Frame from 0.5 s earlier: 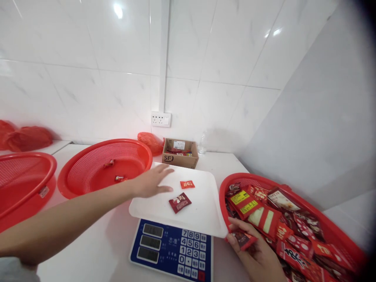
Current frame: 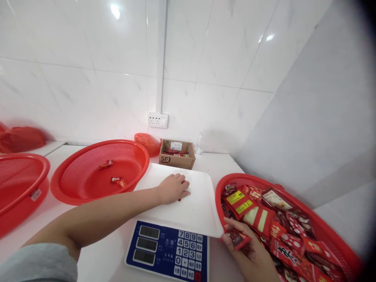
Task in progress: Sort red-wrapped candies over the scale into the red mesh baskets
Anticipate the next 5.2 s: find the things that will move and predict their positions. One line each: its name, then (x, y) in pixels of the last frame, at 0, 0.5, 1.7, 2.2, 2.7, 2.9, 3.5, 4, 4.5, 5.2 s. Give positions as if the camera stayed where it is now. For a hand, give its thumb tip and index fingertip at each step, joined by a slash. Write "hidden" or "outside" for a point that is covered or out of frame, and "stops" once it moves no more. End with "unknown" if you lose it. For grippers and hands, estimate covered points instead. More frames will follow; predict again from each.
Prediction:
dark red candy packet: (179, 197) (160, 181) (101, 191) stops
dark red candy packet: (238, 238) (237, 238) (171, 210) (175, 204) (166, 206) (163, 206) stops
orange-red candy with yellow lettering: hidden hidden hidden (176, 203) (164, 194) stops
long pink candy packet: hidden hidden hidden hidden hidden hidden hidden (258, 234) (259, 227) (183, 193)
left hand: (189, 194)/(186, 188) (166, 175)/(164, 176) (166, 200)/(166, 203) (146, 216)/(148, 210) (142, 214)/(143, 208) (140, 212)/(140, 205) stops
right hand: (223, 235)/(223, 222) (223, 235)/(223, 223) (176, 213)/(174, 221) (185, 203)/(182, 186) (171, 214)/(166, 196) (204, 208)/(200, 195) (229, 227)/(224, 219) (244, 209)/(243, 201) (254, 199)/(256, 200) (196, 186)/(207, 170)

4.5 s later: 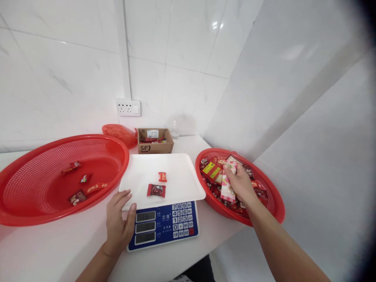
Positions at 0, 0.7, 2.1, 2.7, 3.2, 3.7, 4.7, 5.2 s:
long pink candy packet: (228, 183) (170, 175) (164, 168) (174, 169) (174, 169) (167, 169) (172, 174) (172, 174)
red packet with gold character: hidden (187, 166) (141, 171) (141, 171) (142, 170) (154, 174) stops
right hand: (224, 164)/(224, 165) (181, 166)/(187, 150) (165, 180)/(160, 176) (148, 183)/(146, 179) (140, 181)/(138, 173) (175, 177)/(170, 172) (211, 190)/(204, 190) (212, 190)/(208, 193)

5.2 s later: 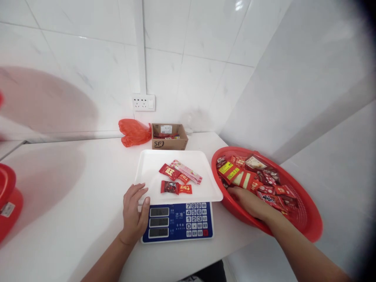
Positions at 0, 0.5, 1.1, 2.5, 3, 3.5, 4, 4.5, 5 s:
dark brown and red candy packet: hidden hidden hidden (196, 175) (186, 167) (177, 175) stops
right hand: (229, 192)/(225, 195) (233, 191)/(228, 182) (234, 197)/(226, 186) (193, 175)/(190, 166) (184, 169)/(181, 156) (178, 177)/(174, 170) (186, 181)/(181, 174) (178, 196)/(169, 186) (189, 188)/(182, 181)

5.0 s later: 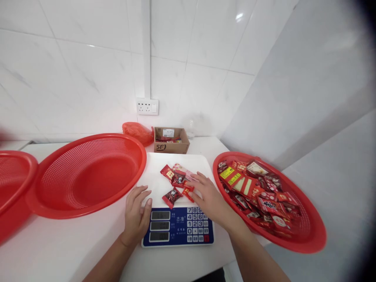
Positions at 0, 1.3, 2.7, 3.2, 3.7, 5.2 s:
small red and white candy: hidden hidden hidden hidden (239, 200) (199, 246)
left hand: (148, 199)/(151, 192) (148, 199)/(151, 192) (147, 199)/(151, 192) (136, 191)/(139, 185) (137, 193)/(139, 186) (200, 241)/(198, 254)
right hand: (191, 192)/(184, 184) (191, 195)/(187, 187) (239, 207)/(227, 202) (235, 208)/(226, 207) (236, 200)/(233, 200) (197, 265)/(188, 248)

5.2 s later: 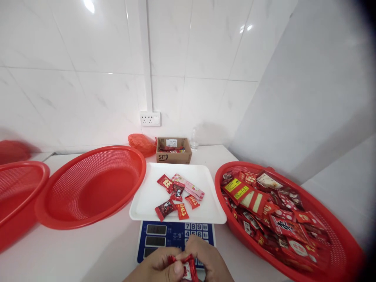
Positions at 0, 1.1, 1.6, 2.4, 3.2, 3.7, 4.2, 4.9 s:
red packet with gold character: (166, 183) (166, 183) (166, 183) (170, 185) (158, 184) (161, 184) stops
small red and white candy: (187, 269) (185, 222) hidden hidden hidden hidden hidden hidden
left hand: (185, 263)/(188, 279) (183, 225)/(188, 224) (164, 193)/(173, 192) (169, 187)/(169, 185) (187, 205)/(190, 192) (195, 212)/(201, 198) (195, 218)/(199, 196) (132, 195)/(133, 181)
right hand: outside/(177, 270) (207, 246)/(202, 223) (239, 211)/(238, 207) (235, 214)/(231, 204) (235, 216)/(232, 205) stops

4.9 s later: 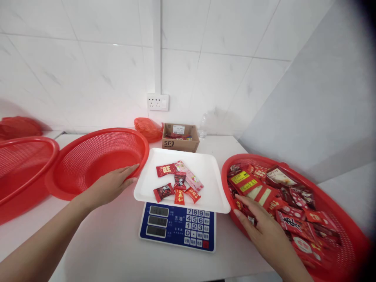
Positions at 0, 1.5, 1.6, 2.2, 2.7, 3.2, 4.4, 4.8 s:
red packet with gold character: (166, 170) (166, 170) (166, 170) (169, 171) (167, 172) (160, 172) (107, 162) (112, 165)
left hand: (136, 177)/(137, 164) (149, 178)/(152, 171) (158, 178)/(162, 172) (168, 175)/(168, 174) (167, 178)/(171, 169) (167, 176)/(163, 172) (120, 159)/(116, 161) (120, 164)/(114, 163)

